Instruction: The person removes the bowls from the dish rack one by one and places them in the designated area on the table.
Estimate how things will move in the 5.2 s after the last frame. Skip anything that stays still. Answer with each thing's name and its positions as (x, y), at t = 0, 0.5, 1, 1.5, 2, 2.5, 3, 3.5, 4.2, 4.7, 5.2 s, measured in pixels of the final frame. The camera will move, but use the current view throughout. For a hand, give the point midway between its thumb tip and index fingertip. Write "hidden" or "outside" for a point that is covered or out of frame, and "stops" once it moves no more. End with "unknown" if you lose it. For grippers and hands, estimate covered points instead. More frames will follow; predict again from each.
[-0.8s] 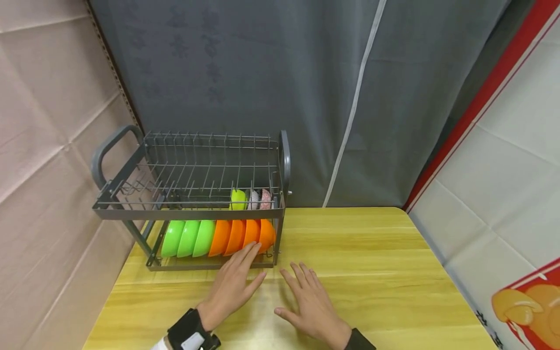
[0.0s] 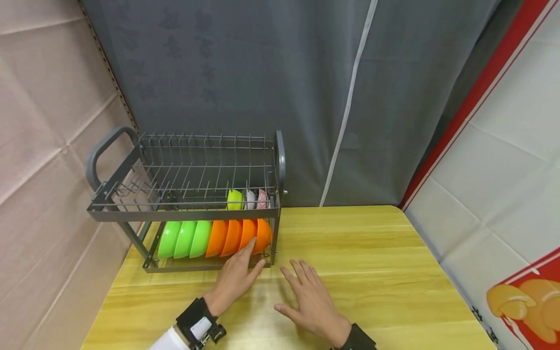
orange bowl: (263, 235) (263, 235) (263, 235) (263, 234) (261, 234) (260, 233) (258, 234) (256, 235) (255, 236) (253, 238) (254, 242)
left hand: (261, 251) (260, 247) (259, 245) (258, 248) (256, 249) (255, 245) (253, 248) (250, 247) (248, 248) (248, 251) (251, 260)
right hand: (279, 288) (278, 288) (277, 288) (276, 286) (275, 286) (276, 285) (277, 284) (278, 278) (267, 264) (261, 258) (258, 257)

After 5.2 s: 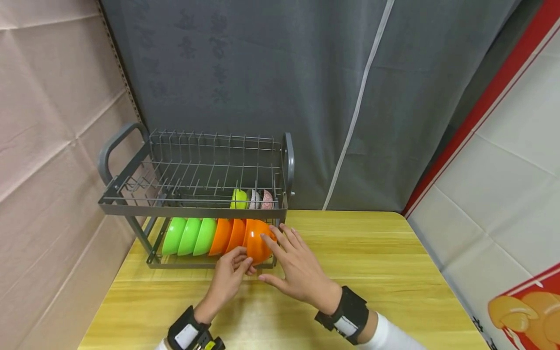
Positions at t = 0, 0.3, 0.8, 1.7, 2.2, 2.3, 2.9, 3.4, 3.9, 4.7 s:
orange bowl: (258, 242) (260, 247) (260, 251) (254, 255) (253, 258) (253, 259) (256, 262) (260, 264) stops
left hand: (254, 260) (253, 264) (251, 269) (243, 276) (243, 281) (244, 282) (249, 283) (248, 287) stops

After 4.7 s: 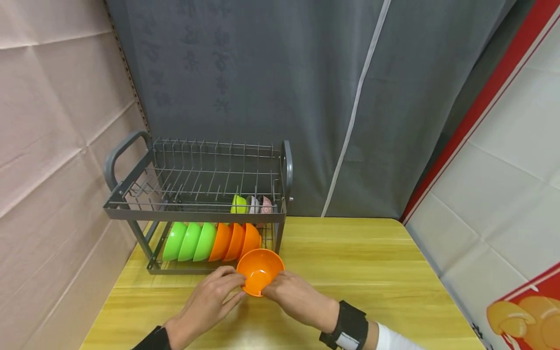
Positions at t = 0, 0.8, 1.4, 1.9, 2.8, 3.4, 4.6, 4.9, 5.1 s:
orange bowl: (261, 271) (262, 274) (268, 275) (277, 276) (290, 273) (304, 269) (324, 261) (329, 258) (331, 256)
left hand: (250, 292) (254, 290) (259, 288) (262, 292) unknown
right hand: (269, 303) (272, 307) (277, 309) (288, 310) (299, 306) (311, 300) (328, 288) (334, 286) (337, 284)

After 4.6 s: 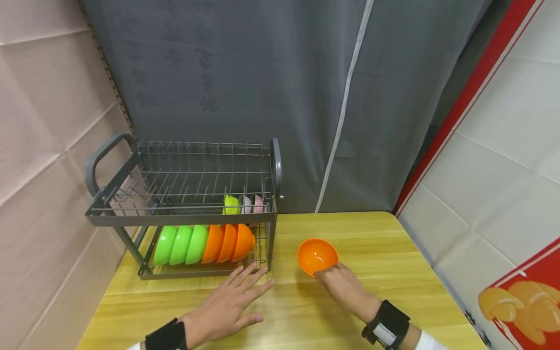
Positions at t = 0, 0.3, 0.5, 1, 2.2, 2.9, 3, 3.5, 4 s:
orange bowl: (318, 258) (323, 255) (324, 253) (327, 248) (334, 236) stops
left hand: (271, 303) (275, 304) (274, 304) (278, 306) (281, 314) (279, 315) (279, 315) (277, 310) (274, 306)
right hand: (323, 285) (329, 282) (332, 280) (331, 274) (336, 255) (339, 254) (337, 254) (326, 245) (311, 253)

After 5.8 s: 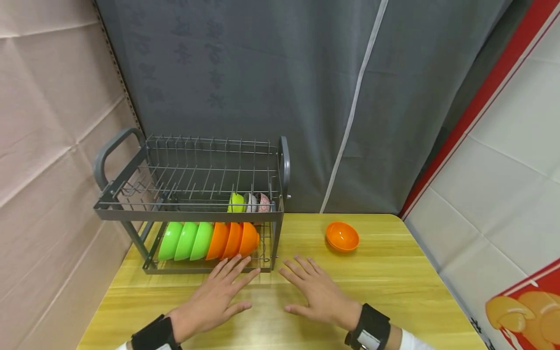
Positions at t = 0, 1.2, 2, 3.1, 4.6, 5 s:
orange bowl: (248, 240) (248, 240) (248, 240) (253, 238) (255, 247) (255, 255)
left hand: (257, 289) (247, 261) (243, 248) (247, 248) (254, 267) (252, 278)
right hand: (282, 290) (267, 308) (260, 291) (258, 287) (254, 282) (255, 283)

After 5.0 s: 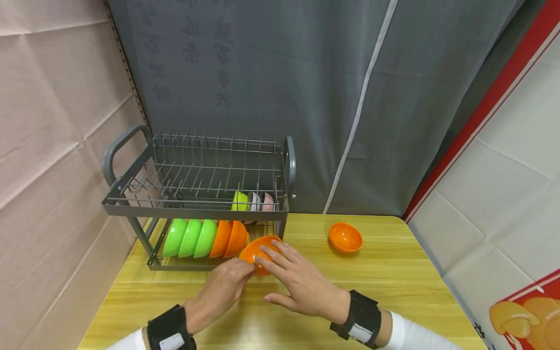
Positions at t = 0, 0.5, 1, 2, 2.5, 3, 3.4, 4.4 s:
orange bowl: (260, 254) (259, 261) (260, 264) (261, 265) (262, 269) (268, 269) (276, 269) (294, 267)
left hand: (256, 276) (255, 283) (253, 285) (249, 288) (252, 293) (259, 298) (265, 301) (271, 301)
right hand: (260, 281) (259, 283) (257, 287) (262, 291) (271, 299) (277, 301) (285, 302) (305, 299)

